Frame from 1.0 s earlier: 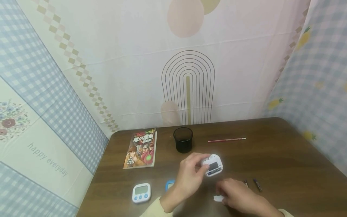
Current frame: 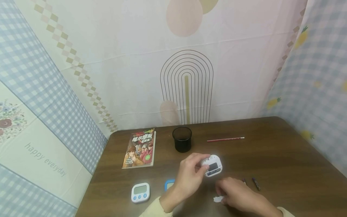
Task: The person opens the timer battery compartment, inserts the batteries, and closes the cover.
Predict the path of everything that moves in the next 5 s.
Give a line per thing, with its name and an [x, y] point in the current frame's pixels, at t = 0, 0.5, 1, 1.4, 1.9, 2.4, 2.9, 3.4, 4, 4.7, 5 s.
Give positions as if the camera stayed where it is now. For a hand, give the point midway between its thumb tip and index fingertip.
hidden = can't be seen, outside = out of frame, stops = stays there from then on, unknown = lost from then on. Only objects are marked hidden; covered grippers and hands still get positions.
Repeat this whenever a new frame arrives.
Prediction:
white battery cover: [219, 199] [218, 199] [212, 184] [215, 181] [216, 174] [216, 174] [215, 173] [214, 174] [213, 172] hidden hidden
right hand: [223, 199] [222, 200] [212, 187] [213, 184] [215, 177] [219, 177] [219, 173] [217, 170] [213, 168] [214, 166] [215, 166]

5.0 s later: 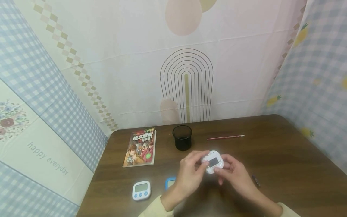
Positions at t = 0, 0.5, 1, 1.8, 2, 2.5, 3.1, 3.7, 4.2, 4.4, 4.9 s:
white digital timer: [213, 161] [213, 161] [209, 162] [207, 169] [208, 170] [206, 171] [204, 173] stops
left hand: [211, 157] [211, 158] [207, 158] [205, 163] [203, 170] [205, 174] [204, 174] [205, 176] [204, 177] [205, 177] [202, 174]
right hand: [215, 164] [217, 163] [211, 162] [207, 169] [207, 171] [207, 171] [209, 173] [210, 174] [210, 176] [211, 176] [212, 172]

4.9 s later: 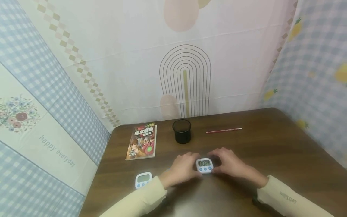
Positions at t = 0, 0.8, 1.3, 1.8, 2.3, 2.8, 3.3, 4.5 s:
blue digital timer: [173, 173] [180, 175] [180, 176] [180, 170] [184, 165] [187, 160] [190, 155] [198, 149]
left hand: [201, 165] [185, 175] [183, 178] [184, 170] [189, 163] [192, 158] [194, 155] [199, 149]
right hand: [211, 163] [206, 161] [203, 163] [202, 163] [200, 162] [196, 160] [197, 155] [201, 153]

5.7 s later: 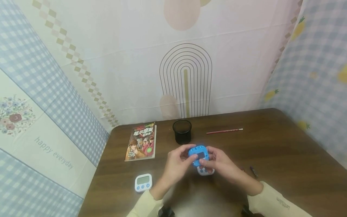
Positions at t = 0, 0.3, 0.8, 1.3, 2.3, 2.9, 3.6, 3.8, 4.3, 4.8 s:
blue digital timer: [199, 155] [199, 155] [199, 156] [199, 156] [196, 152] stops
blue battery cover: hidden hidden hidden [201, 165] [201, 162] [204, 165] [207, 174] [206, 176] [208, 183] [210, 189]
left hand: [198, 150] [198, 151] [199, 152] [199, 152] [194, 148] [190, 145] stops
right hand: [200, 158] [200, 158] [200, 158] [200, 158] [201, 155] [201, 166] [205, 175] [205, 174] [208, 182] [211, 189]

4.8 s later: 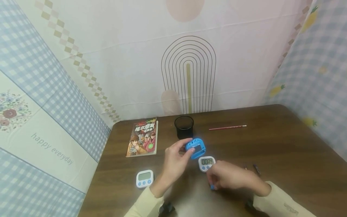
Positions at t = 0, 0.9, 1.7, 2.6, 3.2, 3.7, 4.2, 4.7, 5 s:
right hand: [214, 187] [214, 190] [217, 188] [226, 180] [235, 177] [240, 173] [244, 173] stops

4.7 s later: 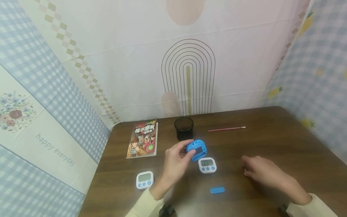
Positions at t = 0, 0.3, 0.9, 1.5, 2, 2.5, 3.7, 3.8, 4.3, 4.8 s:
small black battery: [245, 170] [245, 171] [243, 170] [240, 168] [238, 166] [233, 167] [221, 163] [220, 162] [215, 158] [212, 155]
right hand: [245, 171] [244, 173] [242, 173] [240, 172] [238, 168] [233, 170] [221, 166] [220, 165] [214, 161] [210, 157]

